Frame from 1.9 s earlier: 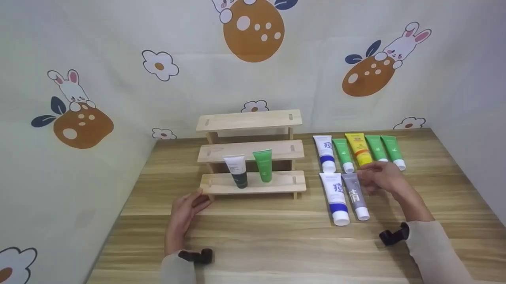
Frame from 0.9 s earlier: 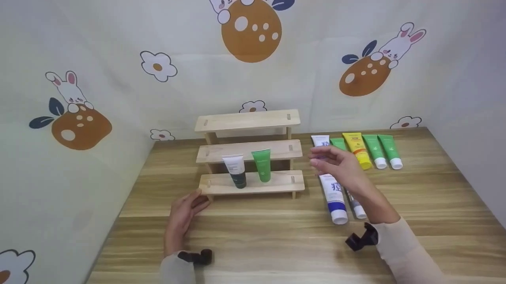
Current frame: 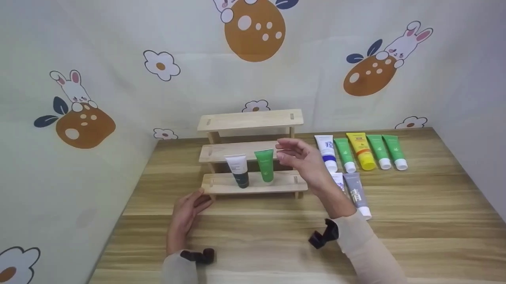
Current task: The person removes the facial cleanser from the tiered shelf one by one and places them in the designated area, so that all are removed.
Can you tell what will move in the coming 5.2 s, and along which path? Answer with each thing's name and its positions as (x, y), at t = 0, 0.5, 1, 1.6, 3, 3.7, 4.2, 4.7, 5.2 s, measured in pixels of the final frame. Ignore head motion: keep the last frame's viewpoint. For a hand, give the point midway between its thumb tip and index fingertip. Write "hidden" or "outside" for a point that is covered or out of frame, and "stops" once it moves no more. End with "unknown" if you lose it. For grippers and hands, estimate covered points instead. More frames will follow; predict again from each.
green cleanser tube with white cap: (266, 166) (266, 166) (265, 166) (265, 166) (316, 164) (365, 167) (374, 178) (379, 184) (379, 190)
right hand: (275, 151) (272, 153) (265, 160) (263, 163) (316, 155) (366, 157) (377, 164) (377, 170) (374, 177)

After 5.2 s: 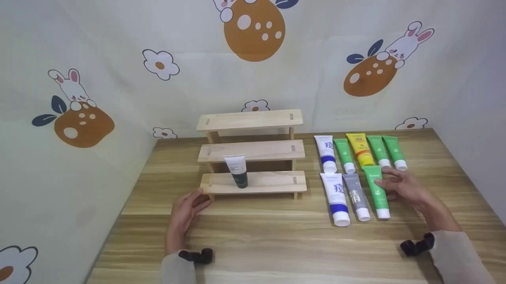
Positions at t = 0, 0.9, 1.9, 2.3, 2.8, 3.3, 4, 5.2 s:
right hand: (374, 178) (371, 181) (371, 181) (378, 179) (376, 172) (345, 164) (282, 180) (240, 170)

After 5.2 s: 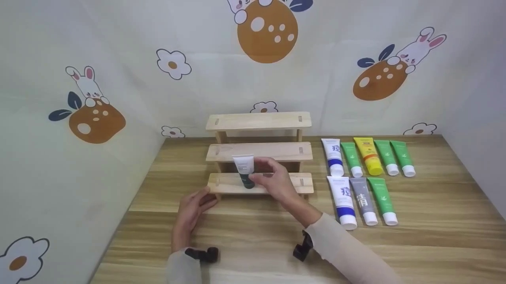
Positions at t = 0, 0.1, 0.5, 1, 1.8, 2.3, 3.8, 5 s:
white and dark green cleanser tube: (246, 172) (246, 172) (246, 171) (253, 174) (319, 160) (360, 155) (406, 182) (401, 197)
right hand: (248, 170) (248, 170) (244, 170) (251, 170) (319, 153) (364, 145) (407, 164) (399, 181)

